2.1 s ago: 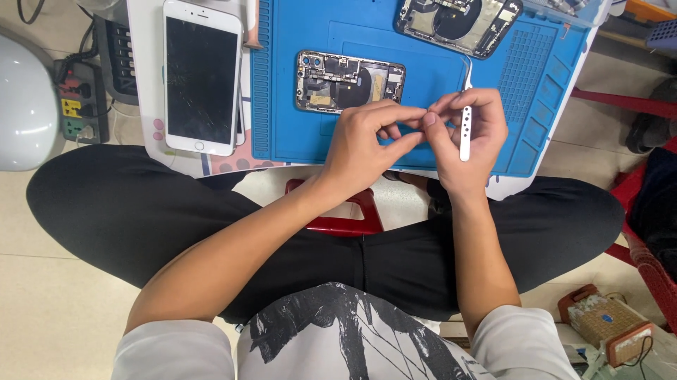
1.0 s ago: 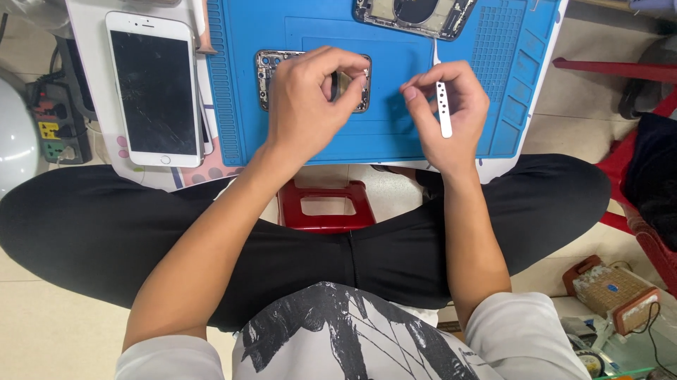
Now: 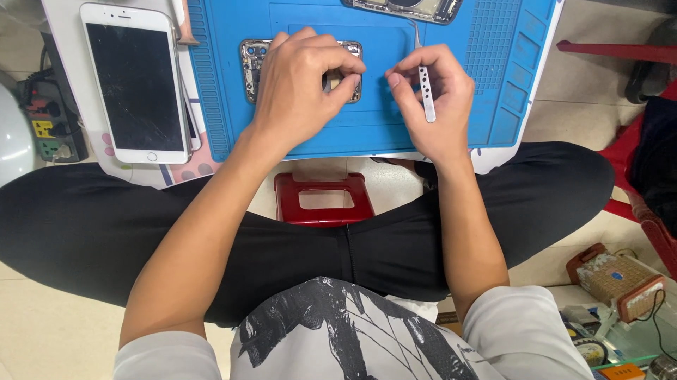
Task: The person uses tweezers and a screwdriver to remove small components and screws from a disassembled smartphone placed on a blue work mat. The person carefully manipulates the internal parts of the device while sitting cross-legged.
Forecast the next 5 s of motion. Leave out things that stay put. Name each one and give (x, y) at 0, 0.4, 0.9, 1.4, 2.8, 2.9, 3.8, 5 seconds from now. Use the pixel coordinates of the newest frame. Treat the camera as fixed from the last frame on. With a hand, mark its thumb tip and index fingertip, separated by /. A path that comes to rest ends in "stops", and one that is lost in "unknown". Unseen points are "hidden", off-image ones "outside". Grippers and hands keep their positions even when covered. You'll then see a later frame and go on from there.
left hand: (354, 73)/(361, 75) (357, 70)/(362, 70) (353, 70)/(356, 68) (354, 69)/(357, 64) (356, 87)/(355, 65) (356, 86)/(357, 64) (355, 83)/(356, 63) (354, 75)/(353, 71)
right hand: (394, 73)/(401, 73) (393, 72)/(400, 72) (419, 61)/(410, 33) (410, 67)/(406, 62) (397, 74)/(390, 74) (396, 74)/(388, 73) (392, 76)/(386, 77) (386, 80)/(381, 87)

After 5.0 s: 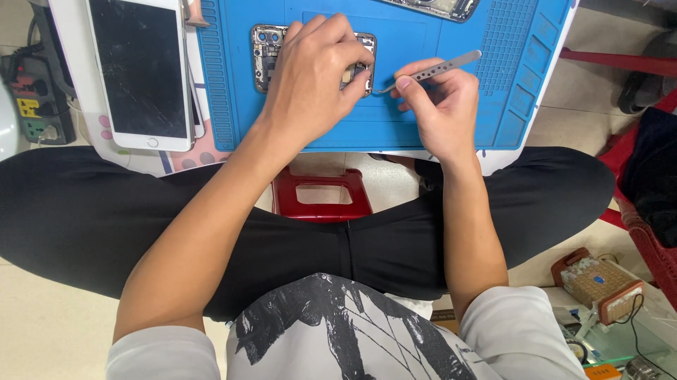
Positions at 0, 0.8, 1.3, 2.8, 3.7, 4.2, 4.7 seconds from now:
curved metal tweezers with perforated handle: (427, 73) (446, 66) (449, 65) (424, 69) (425, 66) (432, 67) (428, 72)
left hand: (368, 69)/(368, 65) (370, 84)/(372, 63) (368, 85)/(364, 70) (369, 86)/(368, 62) (370, 88)/(369, 58) (370, 90)/(368, 48) (372, 92)/(370, 55)
right hand: (401, 77)/(395, 84) (422, 67)/(412, 72) (424, 64)/(416, 67) (398, 72)/(390, 74) (397, 70)/(391, 69) (404, 66)/(398, 65) (403, 69)/(396, 67)

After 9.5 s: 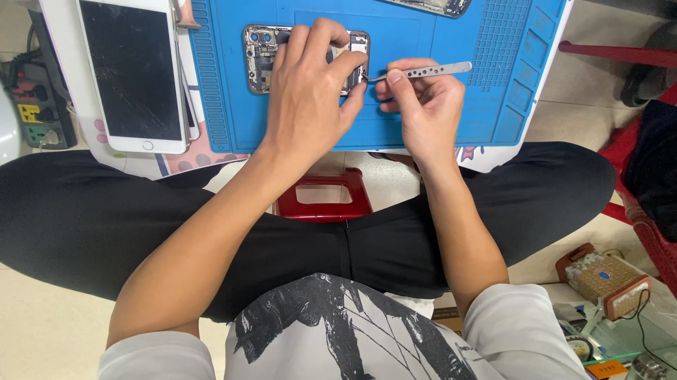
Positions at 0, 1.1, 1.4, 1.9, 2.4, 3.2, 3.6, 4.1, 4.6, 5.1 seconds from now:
curved metal tweezers with perforated handle: (420, 72) (420, 71) (421, 72) (414, 82) (466, 66) (452, 76) stops
left hand: (359, 80)/(358, 61) (364, 65)/(363, 58) (364, 65)/(364, 59) stops
right hand: (392, 70)/(386, 69) (394, 69)/(387, 68) (396, 70)/(391, 68) (387, 82)/(382, 89) (436, 64)/(438, 54) (428, 72)/(428, 74) (428, 72)/(428, 73) (427, 72)/(427, 73) (427, 72)/(427, 73) (419, 74)/(418, 76)

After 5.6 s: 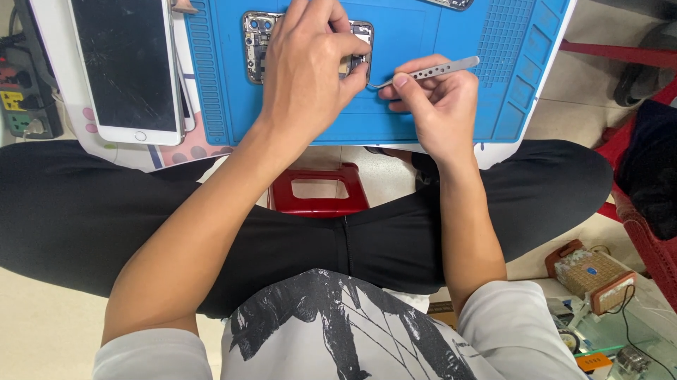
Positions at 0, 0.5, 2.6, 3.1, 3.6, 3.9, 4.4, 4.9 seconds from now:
curved metal tweezers with perforated handle: (424, 74) (425, 71) (479, 45) stops
silver precision screwdriver: hidden hidden hidden hidden hidden (461, 62) (429, 68) (408, 70)
right hand: (397, 73)/(394, 76) (397, 73)/(394, 74) outside unknown

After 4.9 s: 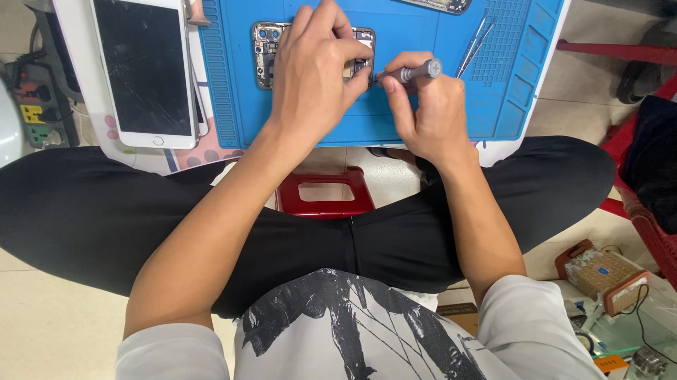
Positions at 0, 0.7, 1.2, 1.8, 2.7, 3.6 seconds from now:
silver precision screwdriver: (408, 74) (401, 79) (398, 82) (379, 83) (382, 83) (398, 82)
right hand: (391, 78)/(391, 70) (386, 81)/(386, 74) (375, 77)/(386, 69) (379, 64)/(380, 66) (372, 73)/(380, 65) (376, 69)/(382, 63)

